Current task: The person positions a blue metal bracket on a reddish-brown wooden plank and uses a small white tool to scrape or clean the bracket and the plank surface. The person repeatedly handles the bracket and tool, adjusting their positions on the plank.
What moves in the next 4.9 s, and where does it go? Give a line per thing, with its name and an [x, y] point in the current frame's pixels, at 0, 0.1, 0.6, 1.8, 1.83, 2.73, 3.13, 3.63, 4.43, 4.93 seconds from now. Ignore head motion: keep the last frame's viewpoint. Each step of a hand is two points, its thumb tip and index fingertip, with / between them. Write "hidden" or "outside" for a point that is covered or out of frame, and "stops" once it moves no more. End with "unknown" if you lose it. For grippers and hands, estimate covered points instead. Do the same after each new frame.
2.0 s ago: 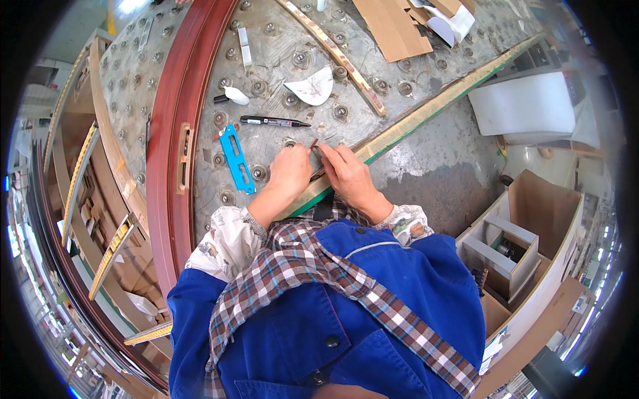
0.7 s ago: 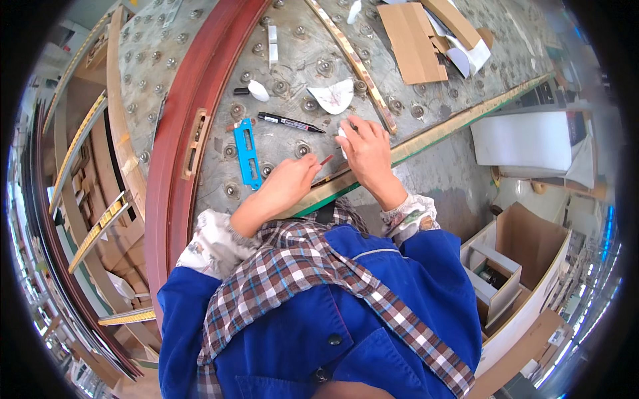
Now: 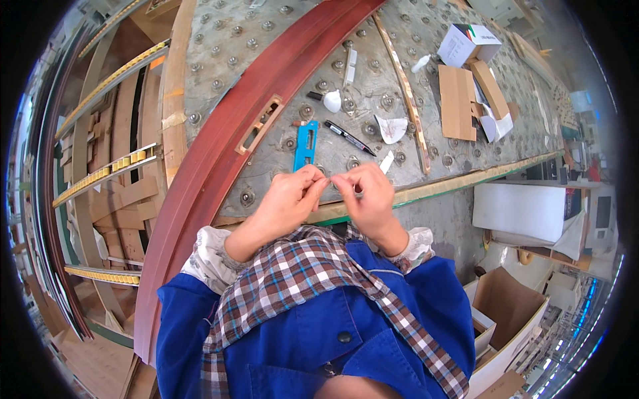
small reddish-brown veneer strip: [329, 180] [322, 177] [332, 185] [353, 200] [350, 195] [331, 188] [330, 197] [329, 195] [361, 180] [362, 187]
small white scraper blade: [386, 163] [386, 163] [386, 163] [386, 163] [386, 163] [386, 163] [386, 163] [386, 163] [384, 163] [375, 182]
left hand: [326, 183]/[323, 189] [323, 180]/[320, 189] [323, 190]/[323, 196] [341, 191]/[345, 209] [342, 192]/[347, 210] [321, 190]/[329, 191] [319, 196]/[329, 188] [320, 192]/[329, 180] [347, 198]/[354, 190] [347, 199]/[357, 188]
right hand: [334, 178]/[344, 181] [328, 179]/[337, 176] [341, 176]/[333, 182] [368, 151]/[366, 150] [375, 143]/[372, 140] [339, 188]/[339, 188] [339, 193]/[334, 202] [336, 194]/[330, 199] [379, 169]/[392, 167] [374, 189]/[379, 185]

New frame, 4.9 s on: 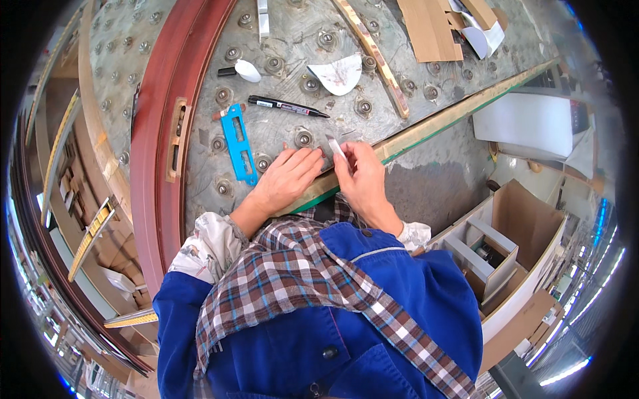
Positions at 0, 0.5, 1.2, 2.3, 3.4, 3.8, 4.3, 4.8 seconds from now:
small white scraper blade: [336, 149] [327, 158] hidden hidden hidden hidden hidden hidden
left hand: [311, 176]/[319, 161] [310, 178]/[317, 161] [312, 178]/[318, 161] [311, 177]/[317, 160] [309, 163]/[318, 151] [310, 154]/[315, 149] [310, 147]/[311, 142] [308, 142]/[312, 139]
right hand: [339, 157]/[344, 150] [332, 168]/[328, 151] [328, 172]/[324, 149] [323, 180]/[325, 153] [328, 180]/[328, 155] [330, 177]/[325, 155] [329, 179]/[327, 155] [325, 178]/[324, 155]

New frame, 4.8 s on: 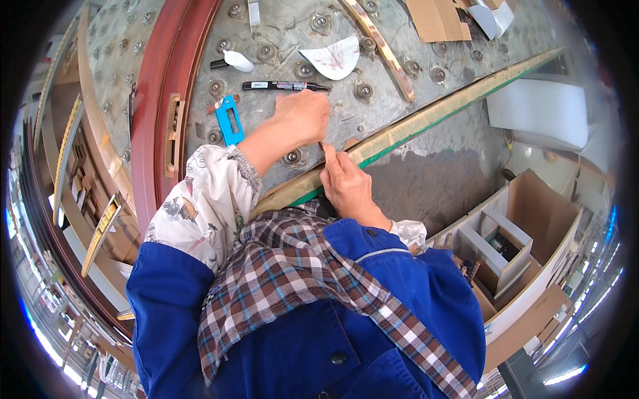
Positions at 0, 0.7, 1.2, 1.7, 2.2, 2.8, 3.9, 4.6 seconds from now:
small white scraper blade: hidden hidden hidden hidden [332, 164] [338, 172] [343, 103] [343, 103]
left hand: [309, 130]/[313, 127] [322, 141]/[318, 128] [319, 140]/[317, 110] [320, 142]/[318, 110] [320, 142]/[318, 110] [319, 143]/[317, 111] [257, 156]/[243, 173] [276, 173]/[265, 186]
right hand: [327, 167]/[325, 143] [332, 168]/[327, 146] [329, 167]/[328, 145] [330, 170]/[330, 148] [333, 175]/[332, 153] [341, 181]/[340, 164] [336, 156]/[335, 161] [314, 136]/[322, 125]

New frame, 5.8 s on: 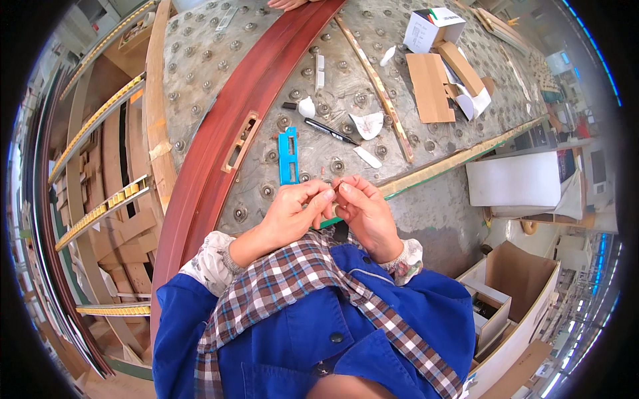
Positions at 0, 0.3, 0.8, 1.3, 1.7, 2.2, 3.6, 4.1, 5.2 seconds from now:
small reddish-brown veneer strip: [334, 192] [330, 191] [317, 205] [315, 204] [316, 203] [323, 185] [335, 209] [336, 207] [343, 183]
left hand: [331, 194]/[335, 201] [325, 198]/[327, 206] [319, 150]/[338, 175] [305, 169]/[322, 174] [310, 194]/[318, 191] outside [326, 212]/[324, 221] [322, 206]/[329, 225] [337, 186]/[335, 186]
right hand: [345, 184]/[338, 183] [335, 196]/[331, 194] [311, 216]/[311, 210] [319, 205]/[315, 205] [324, 206]/[318, 197] [334, 196]/[328, 191] [346, 217]/[340, 206] [345, 211]/[334, 201] [369, 168]/[367, 157]

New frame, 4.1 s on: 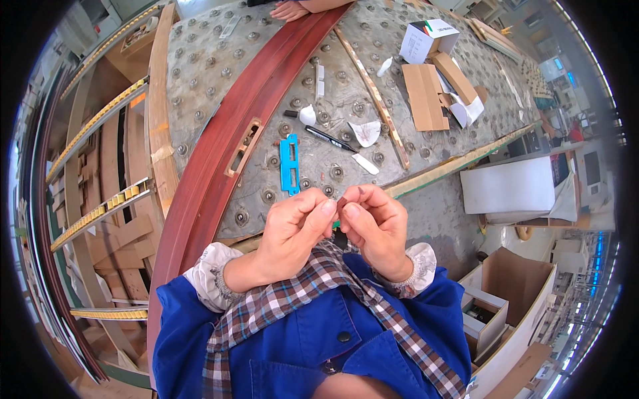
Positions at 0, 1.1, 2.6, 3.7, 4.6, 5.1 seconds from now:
small reddish-brown veneer strip: [340, 204] [342, 188] stops
left hand: [328, 204]/[334, 222] [336, 191]/[334, 191] [337, 192]/[336, 193] [346, 205]/[342, 208] [350, 204]/[341, 194] [351, 206]/[342, 200]
right hand: [349, 208]/[339, 198] [367, 174]/[365, 163] [362, 187]/[349, 180] stops

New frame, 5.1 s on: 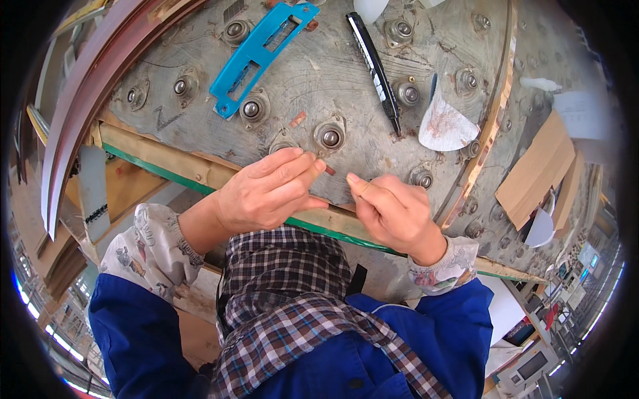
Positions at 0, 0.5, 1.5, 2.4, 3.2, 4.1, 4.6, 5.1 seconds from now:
left hand: [314, 201]/[307, 183] [316, 202]/[318, 175] [315, 202]/[321, 172] [315, 203]/[322, 169] [316, 203]/[319, 177] stops

